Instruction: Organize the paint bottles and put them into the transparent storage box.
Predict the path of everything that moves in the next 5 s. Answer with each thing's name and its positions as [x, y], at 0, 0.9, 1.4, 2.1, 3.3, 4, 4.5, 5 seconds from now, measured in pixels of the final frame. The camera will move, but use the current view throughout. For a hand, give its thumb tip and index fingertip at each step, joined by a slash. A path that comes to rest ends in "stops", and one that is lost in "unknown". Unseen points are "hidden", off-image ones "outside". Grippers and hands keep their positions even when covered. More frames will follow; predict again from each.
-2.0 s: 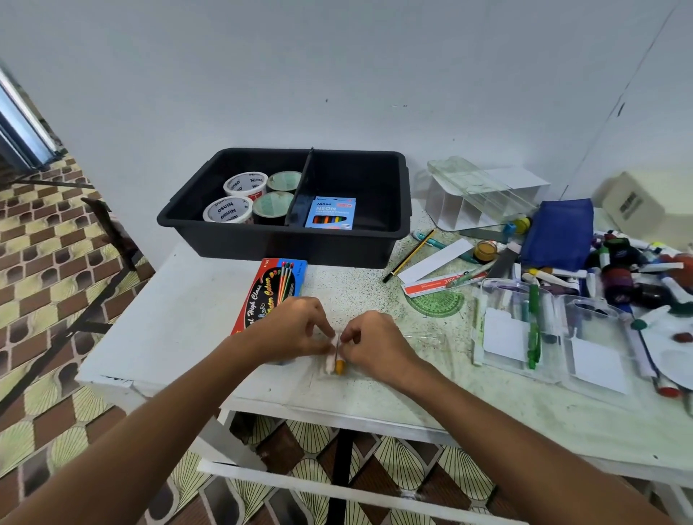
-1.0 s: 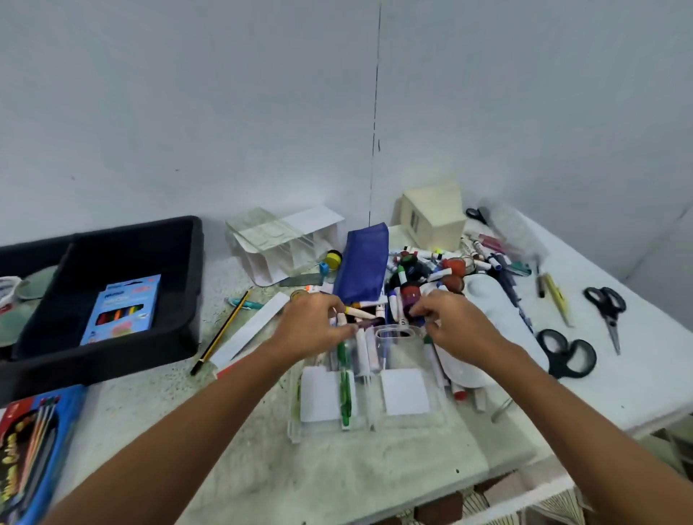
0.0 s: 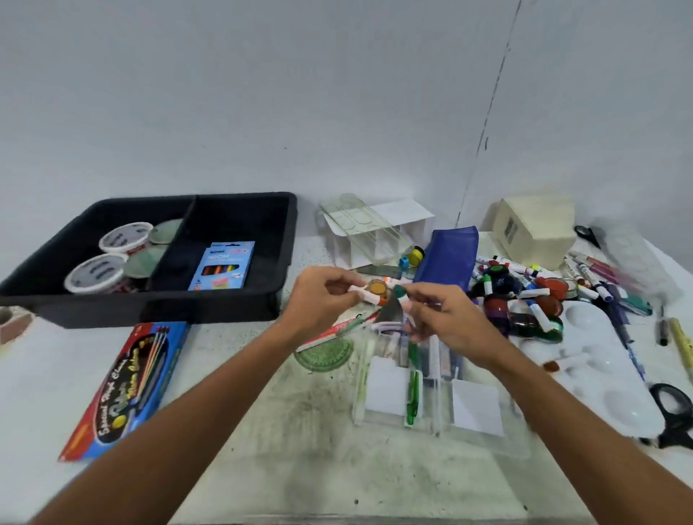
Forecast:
paint tube with orange-red cap: [368, 294] [222, 410] [221, 432] [222, 439] hidden hidden [219, 439] [219, 439]
paint tube with dark green cap: [405, 304] [233, 417] [219, 436] [224, 442] hidden hidden [225, 443] [225, 443]
paint tube with yellow cap: [433, 313] [433, 313] [433, 313] [433, 313] [441, 317] [446, 292] [288, 376] [237, 428]
paint tube with blue cap: hidden hidden hidden hidden [537, 315] [511, 285] [324, 358] [252, 425]
left hand: [361, 298]/[364, 287] [221, 400]/[222, 384] [222, 411]/[224, 395] [221, 421]/[220, 414] [441, 315]/[451, 309] [451, 297]/[444, 293] [295, 368]/[290, 354] [245, 416]/[240, 402]
right hand: [403, 305]/[392, 290] [240, 406]/[238, 390] [226, 419]/[223, 407] [232, 413]/[226, 413] [530, 321]/[548, 313] [516, 286]/[522, 279] [327, 350]/[322, 338] [253, 410]/[253, 397]

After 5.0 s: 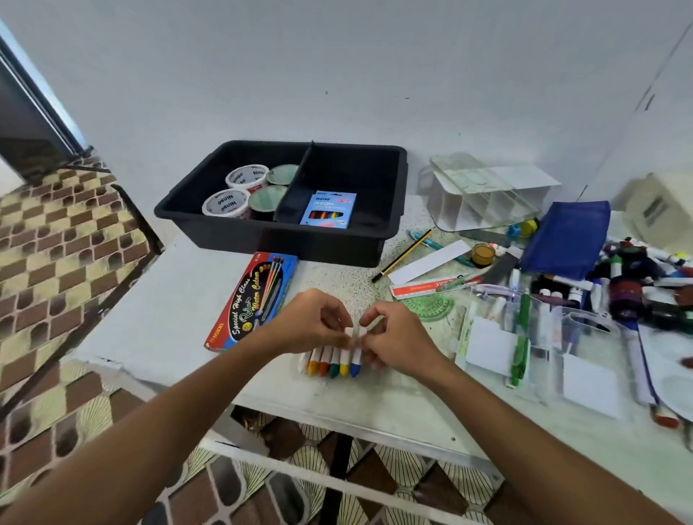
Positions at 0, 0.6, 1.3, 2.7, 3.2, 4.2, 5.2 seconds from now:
paint tube with yellow cap: [346, 352] [343, 365] stops
paint tube with ochre cap: hidden hidden hidden [602, 275] [592, 267] [364, 355] [364, 369]
paint tube with brown cap: outside outside outside outside [690, 316] [374, 359] [373, 372]
left hand: [355, 343]/[350, 331] [356, 353]/[352, 336] [374, 323]/[365, 319] [615, 278]/[612, 273] [601, 262]/[608, 251] [374, 338]/[373, 328] [373, 369]/[376, 343]
right hand: [361, 340]/[362, 328] [358, 346]/[358, 342] [377, 321]/[376, 320] [689, 356]/outside [666, 322]/[677, 288] [372, 354]/[371, 339] [377, 364]/[378, 354]

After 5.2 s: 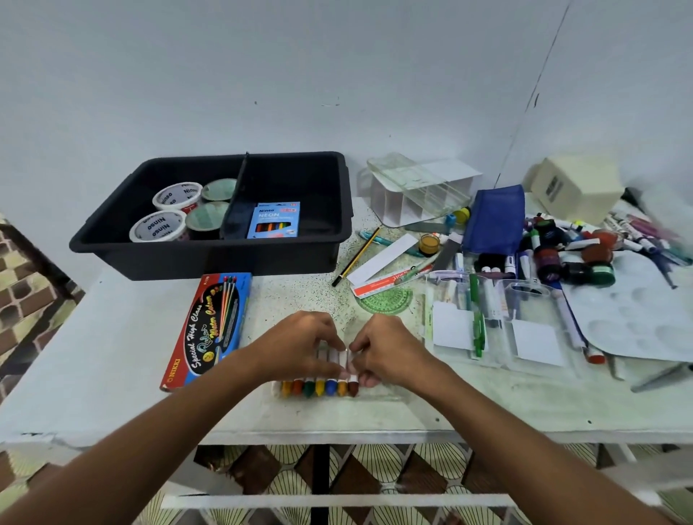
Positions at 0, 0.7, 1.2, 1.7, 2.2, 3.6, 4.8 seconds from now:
paint tube with brown cap: [353, 373] [354, 372] [360, 356] stops
paint tube with bright green cap: hidden hidden [537, 238] [537, 238] [542, 239] [537, 247] [493, 243]
paint tube with black cap: hidden hidden hidden hidden hidden [631, 222] [533, 234]
left hand: [352, 371]/[349, 345] [349, 402]/[347, 345] [422, 325]/[414, 310] [540, 229]/[539, 220] [530, 237]/[540, 231] [537, 253]/[538, 246] [491, 253]/[485, 234]
right hand: [354, 365]/[352, 355] [351, 360]/[351, 363] [439, 280]/[430, 274] [593, 236]/[588, 233] [583, 236]/[585, 224] [615, 234]/[627, 228] [524, 237]/[521, 225]

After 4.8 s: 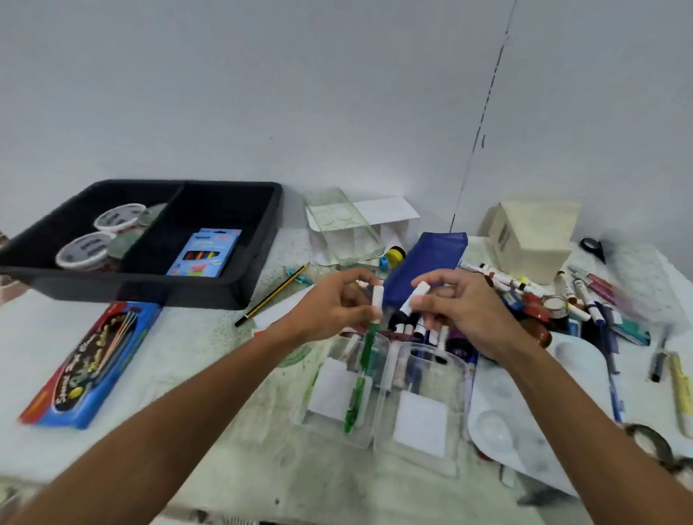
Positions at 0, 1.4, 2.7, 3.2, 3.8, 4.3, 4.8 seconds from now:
paint tube with bright green cap: [377, 305] [212, 425] [205, 408] [210, 405] hidden hidden hidden
paint tube with black cap: [412, 302] [231, 422] [220, 408] stops
left hand: [380, 314]/[377, 292] [232, 401]/[237, 381] [204, 436]/[231, 385] [218, 407]/[229, 379] [374, 332]/[375, 320] [447, 310]/[444, 286] [471, 303]/[481, 280]
right hand: [411, 303]/[411, 288] [243, 400]/[243, 385] [252, 371]/[243, 370] [248, 360]/[241, 362] [405, 298]/[399, 293] [482, 302]/[477, 276] [519, 279]/[506, 275]

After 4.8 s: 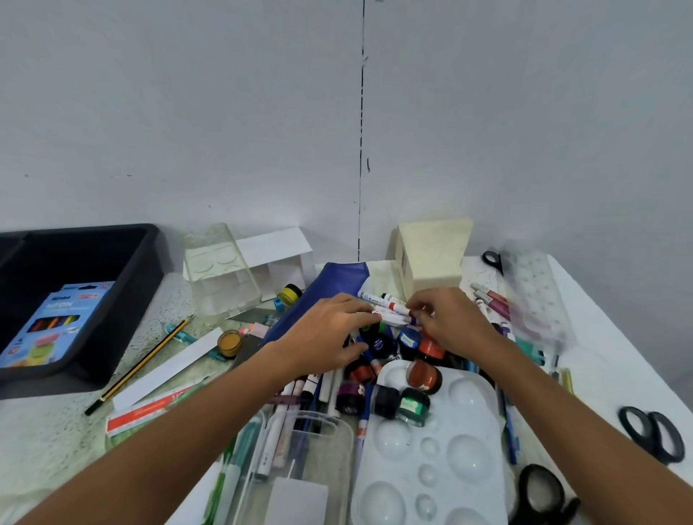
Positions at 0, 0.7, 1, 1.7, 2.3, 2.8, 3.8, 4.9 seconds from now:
paint tube with crimson cap: hidden hidden hidden [388, 298] [310, 337] [282, 367] [43, 512] outside
paint tube with indigo cap: hidden hidden hidden hidden [340, 367] [325, 359] [75, 511] outside
left hand: [368, 345]/[378, 315] [375, 315]/[377, 305] [389, 315]/[391, 309] [382, 301]/[391, 286] [316, 351]/[317, 314] [283, 375]/[293, 339] [45, 513]/[59, 470] outside/[83, 505]
right hand: [416, 310]/[405, 306] [440, 305]/[423, 299] [468, 307]/[447, 304] [480, 308]/[458, 301] [319, 383]/[340, 353] [323, 352]/[320, 337] [86, 495]/[77, 487] [89, 508]/[79, 506]

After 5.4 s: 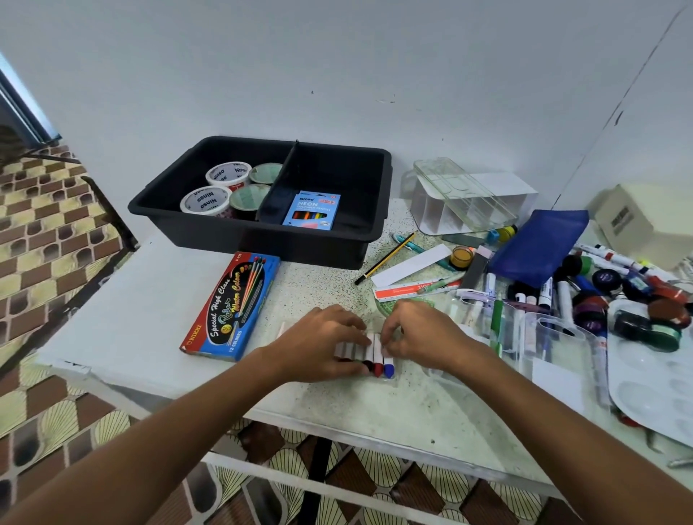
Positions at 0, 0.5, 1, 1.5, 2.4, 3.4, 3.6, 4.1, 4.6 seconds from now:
red and blue watercolor box: [232, 303] [241, 303] [208, 322] [209, 314] [219, 332] [217, 331] [216, 332] [221, 339] [223, 339]
clear plastic paint tube tray: [339, 351] [332, 350] [333, 343] [332, 344] [335, 338] [324, 345] [322, 347] [311, 349] [285, 345]
paint tube with white cap: hidden [278, 343] [283, 336] [282, 335] [284, 330] [269, 344] [268, 346] hidden hidden
paint tube with amber cap: hidden [282, 347] [282, 340] [282, 338] [282, 335] [266, 347] [264, 348] hidden hidden
paint tube with orange-red cap: hidden [293, 348] [293, 341] [292, 340] [294, 336] [277, 347] [275, 348] hidden hidden
paint tube with dark green cap: hidden [300, 349] [300, 343] [298, 342] [298, 340] [283, 349] [281, 349] [270, 352] hidden
paint tube with yellow cap: hidden [312, 351] [313, 344] [311, 344] [311, 342] [299, 349] [297, 349] [285, 351] hidden
paint tube with blue cap: hidden [322, 353] [321, 355] [319, 354] [319, 353] [310, 355] [306, 355] [297, 352] hidden
paint tube with ochre cap: hidden hidden hidden hidden hidden hidden hidden [316, 348] [285, 345]
paint tube with black cap: [368, 353] hidden hidden hidden hidden hidden hidden hidden [311, 346]
paint tube with crimson cap: [378, 355] hidden hidden hidden hidden hidden hidden hidden [322, 346]
paint tube with indigo cap: [389, 357] hidden hidden hidden hidden hidden hidden [365, 374] [333, 345]
left hand: [370, 367]/[368, 341] [259, 291]/[237, 265] [226, 326]/[231, 286] [225, 342]/[247, 283] [211, 318]/[225, 294] [247, 360]/[257, 299] [251, 365]/[260, 304] [259, 370]/[264, 307] [263, 370]/[265, 308]
right hand: [380, 347]/[378, 343] [309, 369]/[299, 323] [300, 363]/[294, 327] [299, 360]/[294, 328] [299, 358]/[294, 324] [288, 368]/[278, 339] [285, 366]/[274, 334] [294, 379]/[292, 316] [317, 379]/[316, 314]

